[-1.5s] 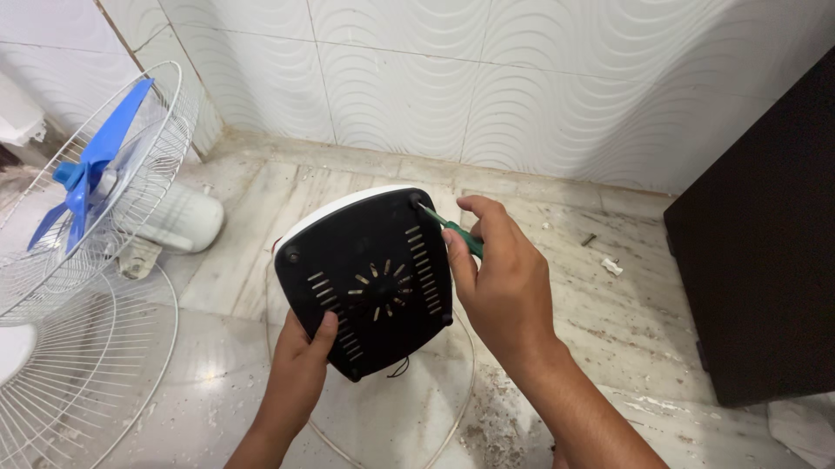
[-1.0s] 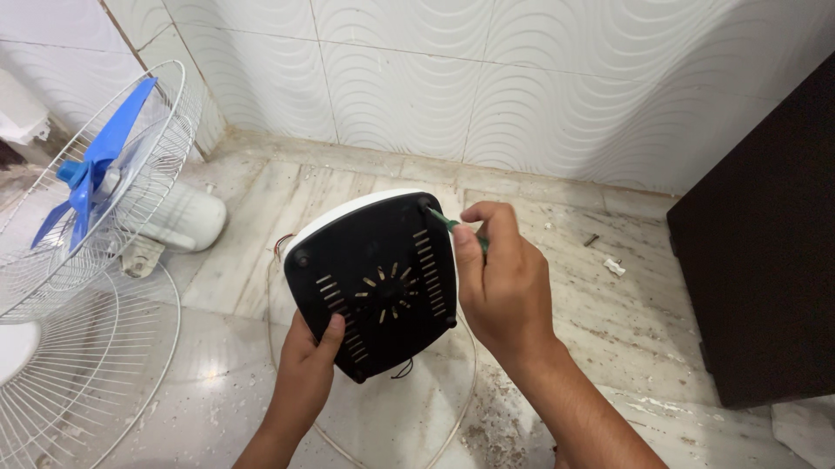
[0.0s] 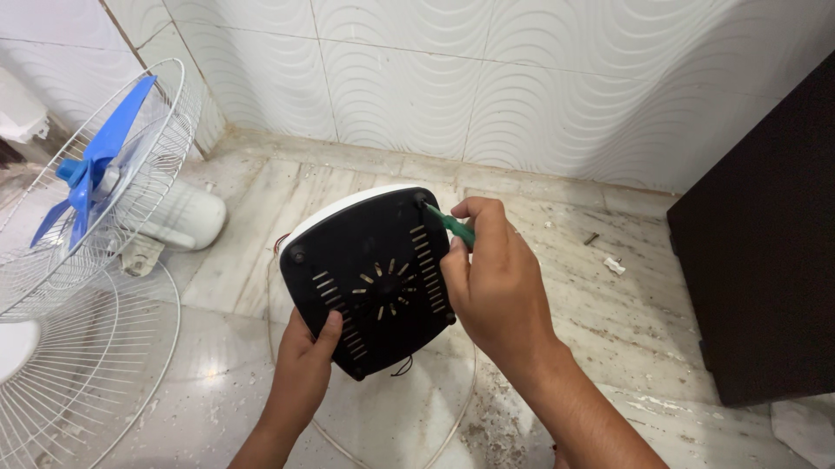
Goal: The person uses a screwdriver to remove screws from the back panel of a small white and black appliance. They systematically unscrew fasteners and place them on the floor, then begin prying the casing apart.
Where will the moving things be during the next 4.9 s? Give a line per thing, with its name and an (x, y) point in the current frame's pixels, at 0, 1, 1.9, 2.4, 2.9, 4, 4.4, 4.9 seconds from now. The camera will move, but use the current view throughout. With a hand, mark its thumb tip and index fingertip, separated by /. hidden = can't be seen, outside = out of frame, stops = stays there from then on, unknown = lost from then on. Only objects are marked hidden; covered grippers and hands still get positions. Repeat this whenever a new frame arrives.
white and black fan base: (372, 283) (370, 283) (378, 253) (323, 267) (386, 333) (409, 310) (398, 299) (399, 300)
green screwdriver: (459, 229) (467, 224) (491, 195) (443, 224) (461, 247) (407, 275) (385, 279) (383, 288)
left hand: (335, 310)/(341, 293) (332, 310)/(340, 294) (315, 288)/(336, 276) (252, 286)/(284, 280) (254, 346)/(224, 336) (370, 298)/(346, 290) (356, 291)/(333, 277) (358, 294)/(335, 274)
right hand: (454, 234)/(458, 216) (461, 230)/(473, 207) (501, 201)/(484, 186) (433, 234)/(431, 215) (428, 288)/(430, 249) (416, 276)/(407, 261) (389, 290)/(385, 268) (387, 291)/(385, 273)

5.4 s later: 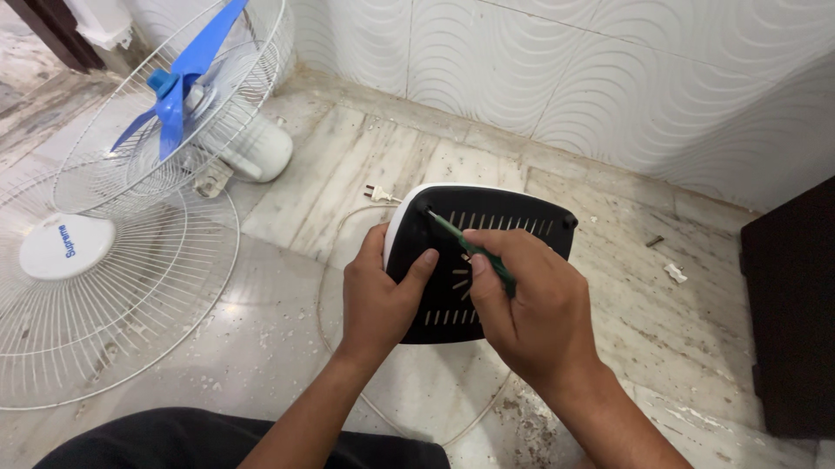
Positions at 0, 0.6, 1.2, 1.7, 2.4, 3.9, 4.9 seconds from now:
green screwdriver: (474, 250) (482, 241) (480, 243) (481, 239) (474, 235) (483, 234) (483, 229)
right hand: (479, 255)/(474, 237) (476, 245)/(485, 229) (478, 253)/(495, 220) (487, 246)/(495, 211) (482, 252)/(481, 219) (492, 245)/(496, 211) (496, 233)/(510, 239)

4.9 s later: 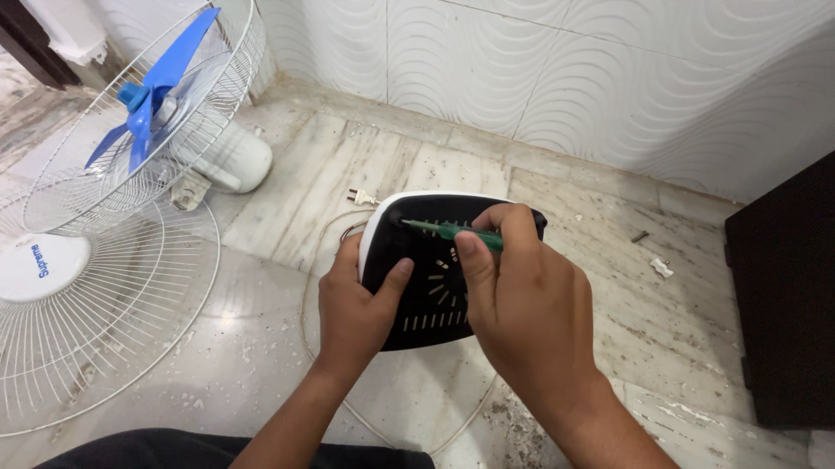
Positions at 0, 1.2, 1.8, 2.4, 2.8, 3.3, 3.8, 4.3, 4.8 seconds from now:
green screwdriver: (455, 232) (452, 246) (452, 247) (450, 246) (439, 246) (439, 246) (440, 242) (446, 238) (441, 245)
right hand: (468, 235)/(484, 241) (433, 260)/(459, 211) (451, 248)/(469, 194) (448, 262)/(456, 219) (444, 264)/(442, 213) (435, 253)/(441, 220) (446, 254)/(446, 209) (448, 256)/(454, 210) (429, 260)/(441, 226)

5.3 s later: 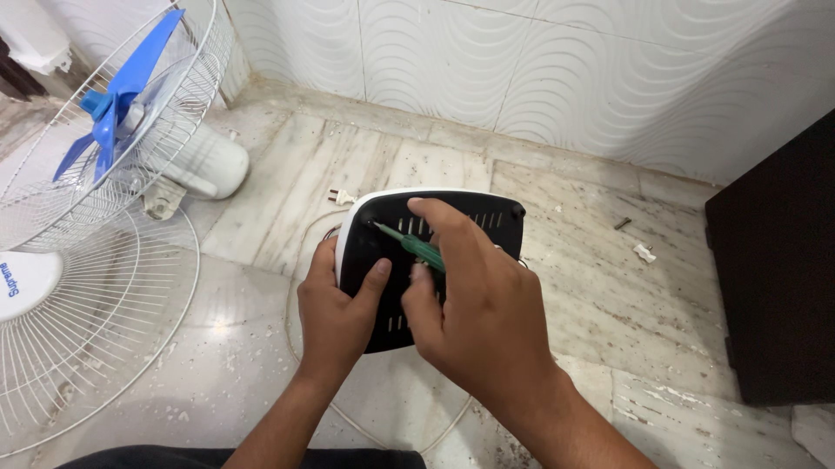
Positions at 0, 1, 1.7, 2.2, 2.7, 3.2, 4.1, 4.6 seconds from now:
right hand: (422, 267)/(421, 208) (424, 257)/(435, 195) (411, 255)/(421, 231) (419, 246)/(422, 216) (415, 260)/(417, 214) (414, 257)/(419, 216) (416, 250)/(416, 224) (425, 248)/(427, 222)

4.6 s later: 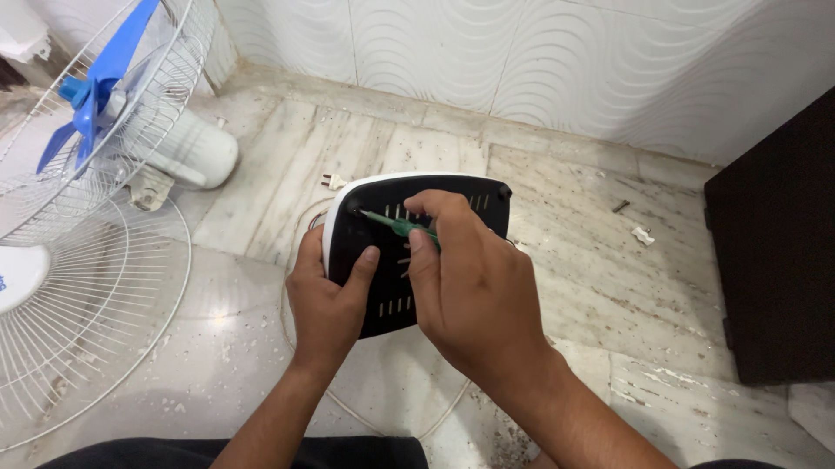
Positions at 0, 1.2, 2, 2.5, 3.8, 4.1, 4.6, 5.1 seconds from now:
white and black fan base: (410, 254) (408, 252) (407, 253) (407, 253) (399, 244) (393, 225) (381, 226) (400, 229)
green screwdriver: (403, 228) (404, 225) (404, 228) (408, 227) (416, 226) (487, 203) (559, 164) (544, 151)
left hand: (374, 246)/(349, 224) (373, 245)/(352, 224) (373, 247)/(350, 224) (373, 246)/(352, 225) (373, 244)/(347, 217) (377, 246)/(345, 212) (370, 265)/(373, 226) (384, 246)/(351, 205)
right hand: (417, 233)/(418, 206) (411, 246)/(407, 205) (416, 246)/(408, 202) (416, 243)/(409, 191) (428, 233)/(422, 187) (516, 197)/(496, 183) (592, 162)/(576, 155) (547, 146)/(545, 142)

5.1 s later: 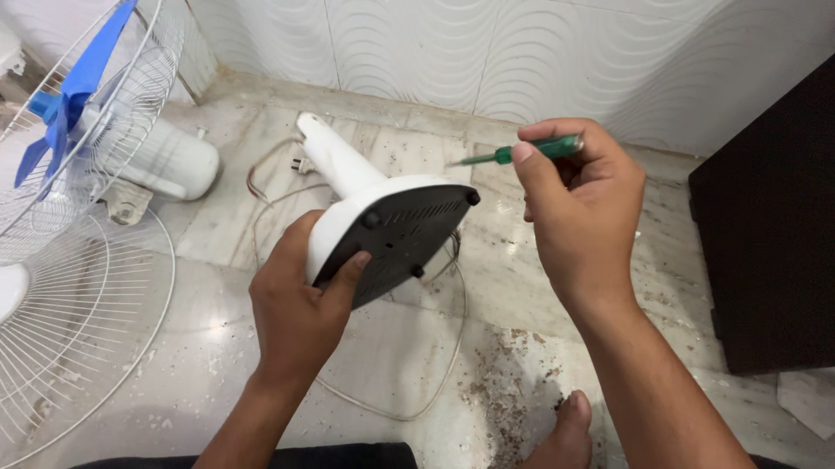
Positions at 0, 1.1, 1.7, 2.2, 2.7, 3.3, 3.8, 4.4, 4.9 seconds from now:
white and black fan base: (381, 236) (388, 255) (390, 258) (391, 257) (392, 257) (391, 259) (389, 254) (394, 258) (394, 259)
green screwdriver: (519, 152) (394, 223) (384, 226) (386, 230) (374, 230) (361, 234) (365, 234) (372, 237) (372, 240)
left hand: (365, 253)/(330, 214) (349, 247)/(325, 216) (353, 249)/(331, 225) (352, 248)/(332, 225) (352, 247)/(332, 224) (352, 250)/(332, 224) (348, 246)/(329, 223) (353, 250)/(330, 223) (355, 253)/(329, 222)
right hand: (522, 147)/(520, 143) (406, 237)/(400, 211) (394, 245)/(392, 224) (392, 244)/(395, 224) (388, 250)/(385, 230) (371, 262)/(370, 235) (384, 269)/(365, 242) (376, 254)/(375, 222) (369, 256)/(373, 225)

